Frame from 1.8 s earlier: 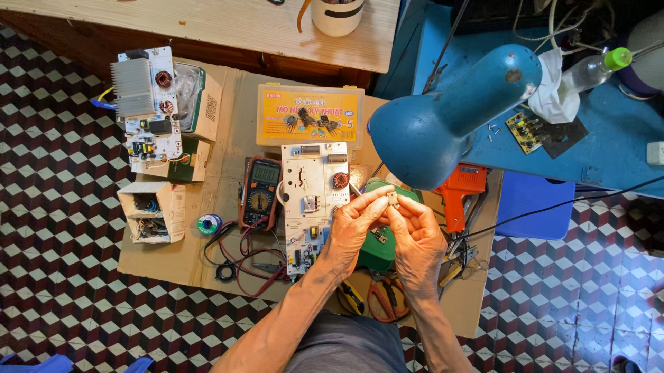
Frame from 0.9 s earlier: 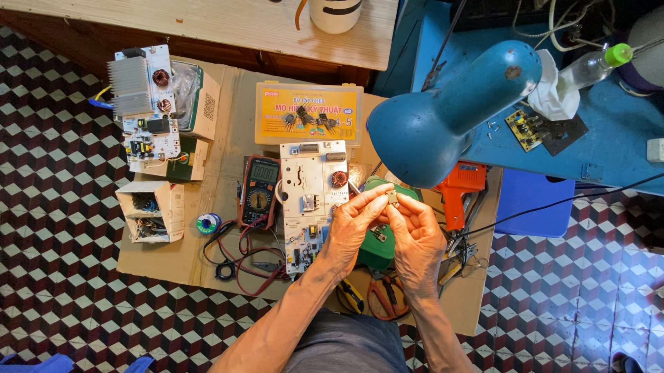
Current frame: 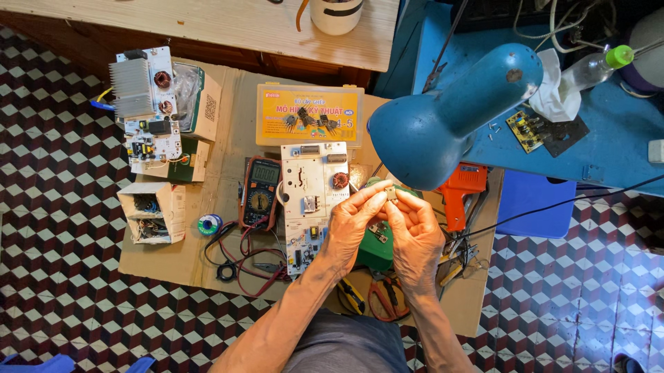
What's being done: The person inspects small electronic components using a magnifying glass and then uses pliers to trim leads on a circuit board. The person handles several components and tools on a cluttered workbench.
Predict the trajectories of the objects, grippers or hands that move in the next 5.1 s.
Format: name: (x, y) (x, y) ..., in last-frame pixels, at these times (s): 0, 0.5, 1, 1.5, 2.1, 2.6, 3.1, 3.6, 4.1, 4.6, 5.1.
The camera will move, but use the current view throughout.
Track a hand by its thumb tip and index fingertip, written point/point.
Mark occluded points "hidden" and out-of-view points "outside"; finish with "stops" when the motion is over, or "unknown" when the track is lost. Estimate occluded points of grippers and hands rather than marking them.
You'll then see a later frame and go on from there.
black magnifying glass with clip stand: hidden hidden outside outside outside (626, 247) (391, 234) (380, 236) (382, 227) stops
small electronic component with leads: (391, 194) (391, 194) (388, 197) (389, 225) (383, 233) (385, 202) hidden hidden hidden hidden hidden
left hand: (381, 197)/(392, 183) (378, 196)/(390, 187) (379, 204)/(381, 196) (383, 235)/(384, 221) (383, 239)/(383, 224) (388, 214)/(385, 188) (389, 205)/(391, 192) (386, 199)/(388, 184) (389, 197)/(390, 183) (393, 200)/(391, 189) (385, 199)/(390, 185)
right hand: (390, 207)/(396, 193) (390, 207)/(393, 193) (479, 229)/(463, 223) outside outside (564, 273)/(549, 273) (385, 251)/(385, 247) stops

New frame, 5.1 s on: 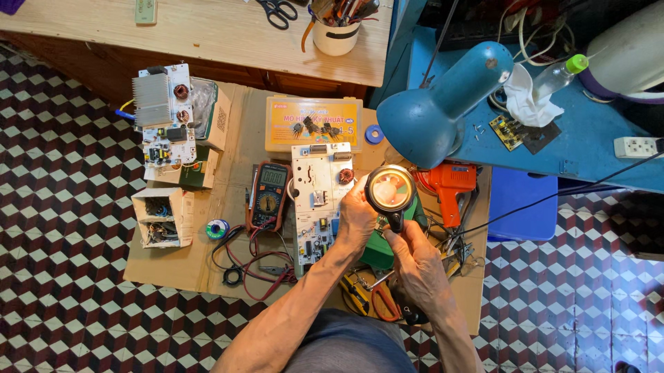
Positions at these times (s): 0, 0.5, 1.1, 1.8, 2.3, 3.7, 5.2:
black magnifying glass with clip stand: (390, 193) (390, 194) (390, 195) (391, 195) (391, 196) (393, 196) outside
left hand: (387, 190)/(391, 178) (387, 189)/(390, 176) (390, 187)/(390, 176) (391, 187)/(391, 176) (391, 187)/(391, 177) (393, 186)/(395, 181) (397, 200)/(404, 200)
right hand: (391, 234)/(387, 234) (390, 236)/(388, 234) (391, 237)/(389, 235) (390, 237)/(388, 235) (391, 236)/(390, 234) (393, 237)/(392, 235) (625, 190)/(617, 206)

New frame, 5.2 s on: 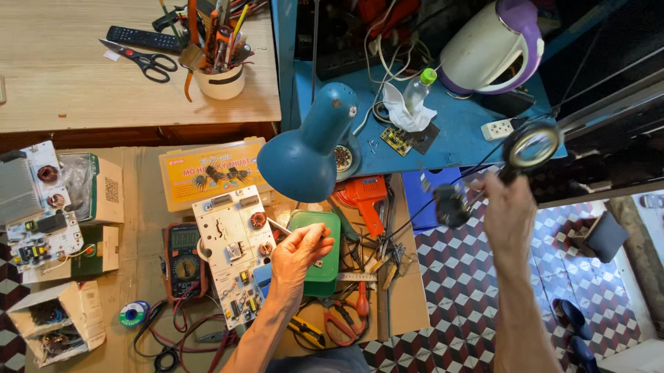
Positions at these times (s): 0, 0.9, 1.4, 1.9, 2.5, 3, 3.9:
black magnifying glass with clip stand: (529, 151) (464, 118) stops
green plastic lidded box: (316, 252) (316, 252) (316, 252) (316, 252) (313, 241) stops
left hand: (313, 233)/(322, 229) (319, 227)/(324, 219) (335, 259)/(335, 244) (334, 307)/(309, 279) (338, 268)/(284, 248) (336, 267)/(286, 245) (336, 269)/(288, 243)
right hand: (492, 174)/(492, 187) (475, 159)/(474, 150) (360, 245)/(343, 247) (362, 236)/(358, 233) (307, 200)/(309, 201) (313, 195)/(318, 196) (317, 200)/(318, 198)

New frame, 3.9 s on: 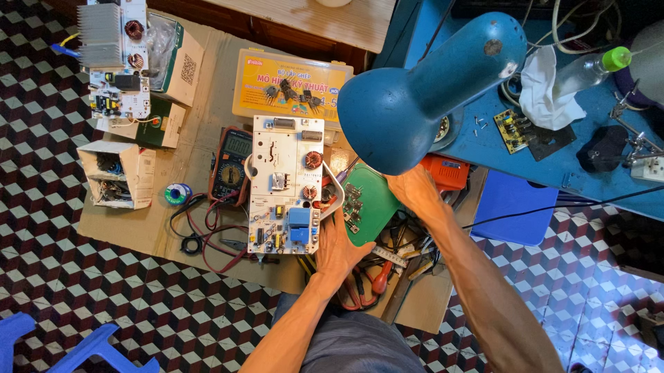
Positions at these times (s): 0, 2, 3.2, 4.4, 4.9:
black magnifying glass with clip stand: (633, 145) (601, 259) (364, 197) (368, 208) (367, 208)
green plastic lidded box: (367, 206) (355, 243) stops
left hand: (372, 246)/(336, 198) (358, 204)/(372, 190) (360, 201)/(371, 177) (370, 210)/(374, 188) (364, 200)/(377, 190)
right hand: (385, 166)/(386, 163) outside (349, 246)/(350, 225) (352, 257)/(360, 232) (350, 258)/(359, 233)

